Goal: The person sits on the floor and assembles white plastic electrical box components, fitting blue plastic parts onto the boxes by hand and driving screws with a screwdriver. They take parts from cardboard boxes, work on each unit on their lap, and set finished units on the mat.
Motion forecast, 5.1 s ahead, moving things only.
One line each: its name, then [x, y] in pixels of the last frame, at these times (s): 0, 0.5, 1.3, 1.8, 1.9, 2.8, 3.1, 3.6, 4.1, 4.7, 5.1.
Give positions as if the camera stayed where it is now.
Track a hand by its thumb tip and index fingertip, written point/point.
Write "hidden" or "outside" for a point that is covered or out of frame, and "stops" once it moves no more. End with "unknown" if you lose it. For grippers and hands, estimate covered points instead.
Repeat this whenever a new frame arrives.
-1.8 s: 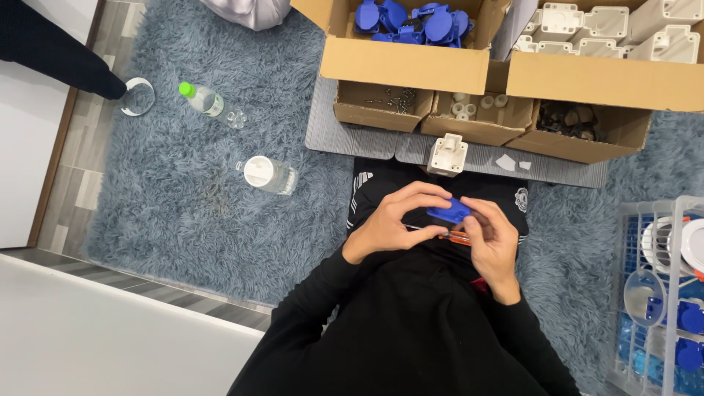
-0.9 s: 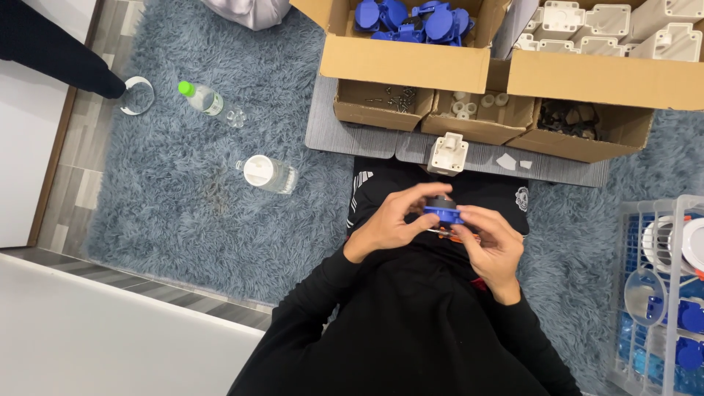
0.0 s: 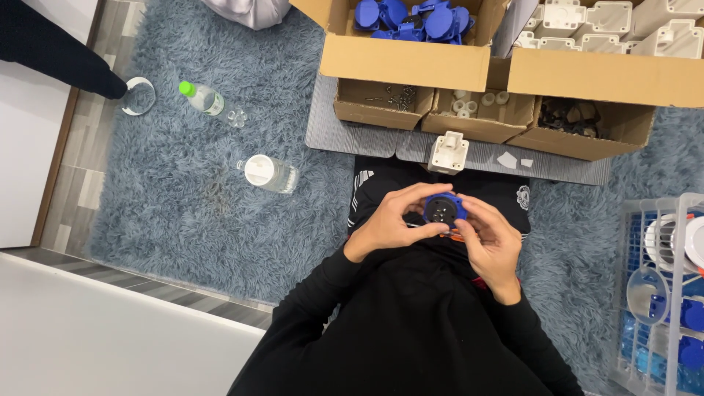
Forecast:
blue socket with flip lid: [442, 210] [445, 207] [447, 209] [454, 211] [457, 214] [454, 211] [444, 205] [446, 206] [447, 207] [445, 207] [441, 202]
left hand: [446, 228]/[449, 185] [446, 228]/[448, 186] [444, 221]/[455, 195] [450, 224]/[456, 198] [448, 228]/[451, 200] [441, 212]/[456, 196] [447, 225]/[451, 186] [442, 218]/[448, 185] [444, 228]/[446, 183] [444, 224]/[449, 198] [440, 213]/[444, 180]
right hand: [458, 221]/[464, 201] [462, 215]/[462, 199] [444, 221]/[458, 186] [465, 224]/[466, 193] [480, 226]/[469, 197] [436, 232]/[469, 192] [459, 223]/[472, 183] [453, 220]/[464, 195] [452, 220]/[462, 193] [455, 220]/[461, 188] [450, 218]/[456, 202]

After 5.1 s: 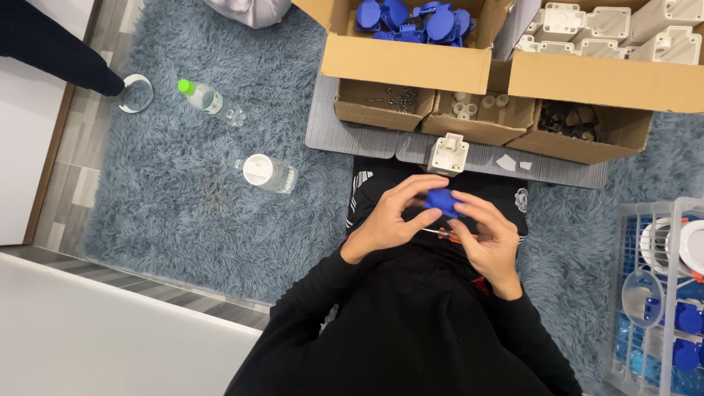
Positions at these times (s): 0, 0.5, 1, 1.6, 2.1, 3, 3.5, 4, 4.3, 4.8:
blue socket with flip lid: [442, 204] [448, 204] [444, 204] [416, 82] hidden hidden hidden hidden hidden hidden
larger white paper scrap: [506, 163] [506, 163] [506, 163] [506, 163] [506, 163] [506, 163] [500, 168] [500, 170] [509, 168] [484, 153]
left hand: [441, 214]/[445, 182] [446, 222]/[452, 198] [442, 214]/[445, 182] [417, 105]/[413, 77] outside [462, 182]/[442, 137] [462, 173]/[450, 135] [454, 173]/[449, 139] [455, 175]/[444, 144] [459, 175]/[443, 137]
right hand: [450, 219]/[457, 204] [457, 213]/[461, 192] [449, 221]/[455, 212] [460, 218]/[471, 185] [450, 222]/[459, 190] [499, 173]/[511, 162] [498, 173]/[504, 168] [510, 171]/[508, 172] [517, 168]/[516, 164] [491, 154]/[494, 150]

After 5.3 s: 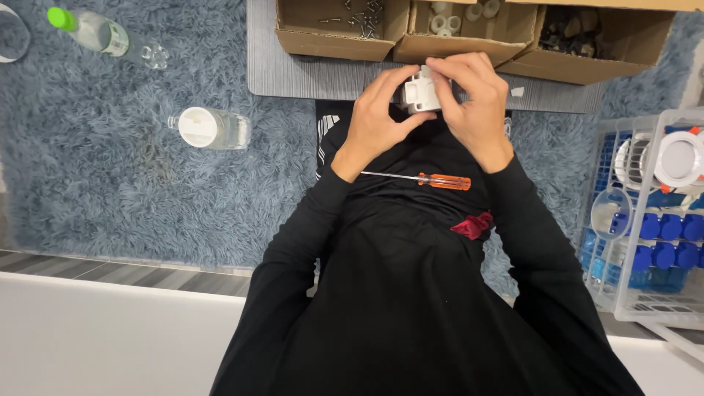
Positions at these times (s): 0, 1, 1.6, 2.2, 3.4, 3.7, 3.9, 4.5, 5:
white plastic electrical box: [420, 92] [420, 91] [420, 97] [421, 99] [433, 93] [433, 93] [433, 96] [433, 103] [431, 105]
larger white paper scrap: [426, 73] [426, 70] [423, 75] [422, 81] [443, 88] [441, 91] [446, 90] [436, 102] [435, 104]
left hand: [432, 116]/[416, 69] [428, 114]/[415, 69] [432, 116]/[417, 71] [433, 118]/[418, 73] [437, 118]/[424, 70] [434, 120]/[427, 69] [428, 124]/[433, 70] [425, 130]/[438, 78] [424, 131]/[437, 79]
right hand: [436, 79]/[430, 63] [434, 76]/[430, 62] [433, 74]/[421, 60] [434, 79]/[420, 67] [455, 102]/[449, 89] [455, 104]/[448, 91] [457, 103]/[454, 83] [447, 116]/[436, 108] [445, 117]/[435, 110]

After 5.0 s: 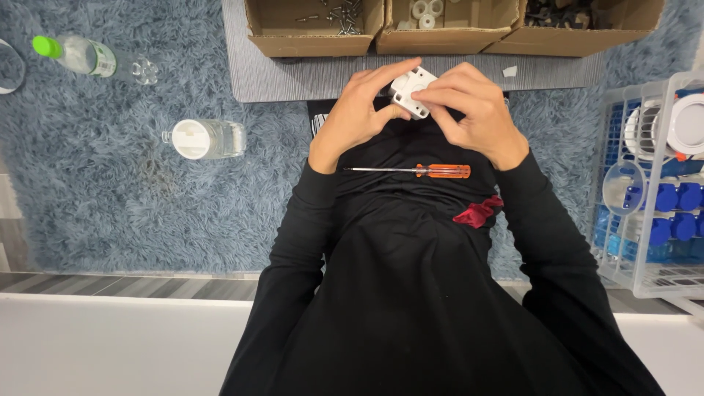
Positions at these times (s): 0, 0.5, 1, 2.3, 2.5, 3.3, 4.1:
white plastic electrical box: [414, 92] [414, 95] [411, 99] [401, 121] [396, 124] [410, 127] [412, 127]
larger white paper scrap: [415, 92] [414, 96] [412, 99] [437, 92] [439, 81] stops
left hand: [409, 120]/[417, 65] [412, 124]/[416, 64] [412, 126]/[416, 68] [409, 142]/[395, 91] [403, 135]/[396, 91] [405, 143]/[404, 100] [397, 136]/[404, 95]
right hand: [429, 104]/[417, 98] [426, 98]/[417, 99] [425, 103]/[417, 103] [453, 87]/[448, 87] [442, 94]/[441, 86] [413, 161]/[424, 101] [419, 154]/[420, 122]

